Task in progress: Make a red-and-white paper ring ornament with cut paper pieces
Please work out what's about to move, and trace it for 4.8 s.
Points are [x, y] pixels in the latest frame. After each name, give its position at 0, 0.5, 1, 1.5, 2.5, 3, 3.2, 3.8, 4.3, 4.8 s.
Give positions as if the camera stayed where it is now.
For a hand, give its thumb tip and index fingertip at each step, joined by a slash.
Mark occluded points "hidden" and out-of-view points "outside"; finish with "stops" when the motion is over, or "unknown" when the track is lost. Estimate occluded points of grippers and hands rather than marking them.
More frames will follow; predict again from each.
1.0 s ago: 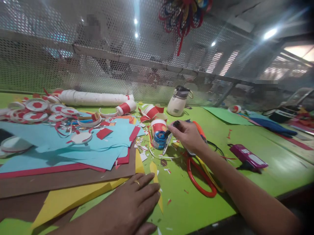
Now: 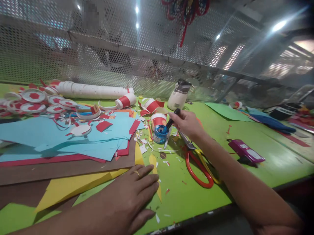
black marker with blue tip: [172, 119] [175, 136] [170, 141] [167, 143] [167, 143] [166, 145] [165, 146] [169, 144] [166, 146] [165, 147]
right hand: [169, 114]/[173, 123] [180, 126]/[176, 132] [166, 138]/[168, 141] [163, 138]/[166, 143] [162, 139]/[166, 144] [159, 145]/[162, 148] [158, 146]/[162, 148] [165, 141]/[168, 145] [161, 144]/[164, 147] [160, 146]/[164, 148]

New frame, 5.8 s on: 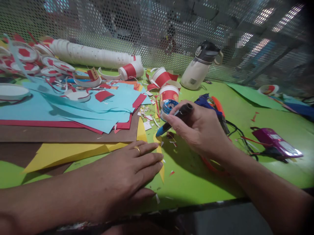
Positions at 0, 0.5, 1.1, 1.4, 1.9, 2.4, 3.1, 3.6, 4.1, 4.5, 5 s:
black marker with blue tip: [174, 119] [169, 120] [198, 110] [185, 115] [177, 117] [178, 118] [186, 111] [187, 110] [200, 102] [219, 81] [203, 88]
right hand: [164, 117]/[170, 120] [161, 120]/[164, 122] [189, 104]/[190, 111] [179, 107]/[182, 116] [173, 111]/[175, 118] [175, 110]/[178, 116] [183, 102]/[185, 112] [185, 100]/[185, 107] [202, 89]/[202, 99] [228, 66]/[225, 79] [207, 74]/[206, 91]

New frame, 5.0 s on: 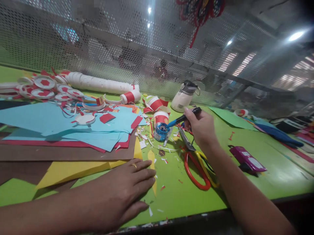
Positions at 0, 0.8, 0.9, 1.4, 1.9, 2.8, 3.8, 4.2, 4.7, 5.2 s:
black marker with blue tip: [183, 118] [177, 120] [187, 117] [172, 135] [165, 139] [163, 140] [196, 129] [174, 137] [167, 140] [166, 141]
right hand: [184, 110]/[185, 120] [177, 113]/[180, 121] [188, 108]/[189, 117] [172, 125]/[174, 135] [163, 133]/[166, 139] [161, 135]/[164, 140] [185, 124]/[186, 133] [172, 130]/[174, 138] [161, 137]/[167, 143] [161, 137]/[166, 144]

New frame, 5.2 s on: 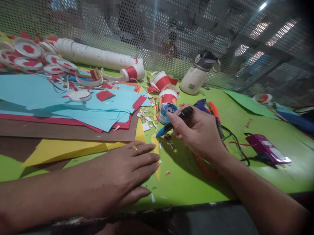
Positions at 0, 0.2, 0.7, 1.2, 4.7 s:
black marker with blue tip: [175, 121] [174, 121] [172, 127] [170, 132] [183, 104]
right hand: [169, 117]/[175, 126] [167, 118]/[175, 127] [161, 130]/[169, 132] [161, 136]/[167, 136] [159, 145]/[143, 123]

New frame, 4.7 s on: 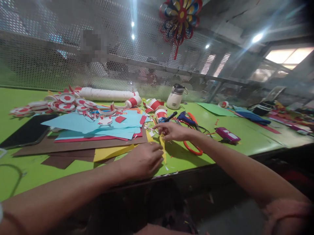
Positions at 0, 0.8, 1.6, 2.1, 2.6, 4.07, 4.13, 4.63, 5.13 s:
narrow pointed yellow paper cutout: [163, 146] [148, 135] [131, 117] [121, 109] [110, 106] [105, 106] [106, 106] [108, 106] [109, 106]
right hand: [164, 139]/[152, 130] [166, 137]/[168, 142] [156, 142]/[150, 135] [148, 118]/[152, 124] [154, 116]/[152, 120] [121, 113]/[121, 111] unknown

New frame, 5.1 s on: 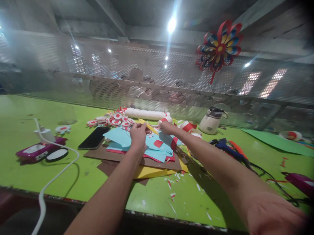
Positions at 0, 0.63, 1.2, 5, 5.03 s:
narrow pointed yellow paper cutout: [149, 126] [174, 146] [176, 147] [169, 152] [170, 152]
blue hot glue gun: [224, 145] [224, 145] [224, 145] [232, 135] [235, 134]
left hand: [147, 124]/[145, 124] [175, 140]/[173, 140] [177, 143]/[174, 145] [176, 143]/[173, 148] [177, 143]/[173, 148]
right hand: [158, 130]/[158, 127] [182, 143]/[175, 139] [186, 145]/[181, 142] [236, 142]/[242, 137] [236, 142]/[242, 137]

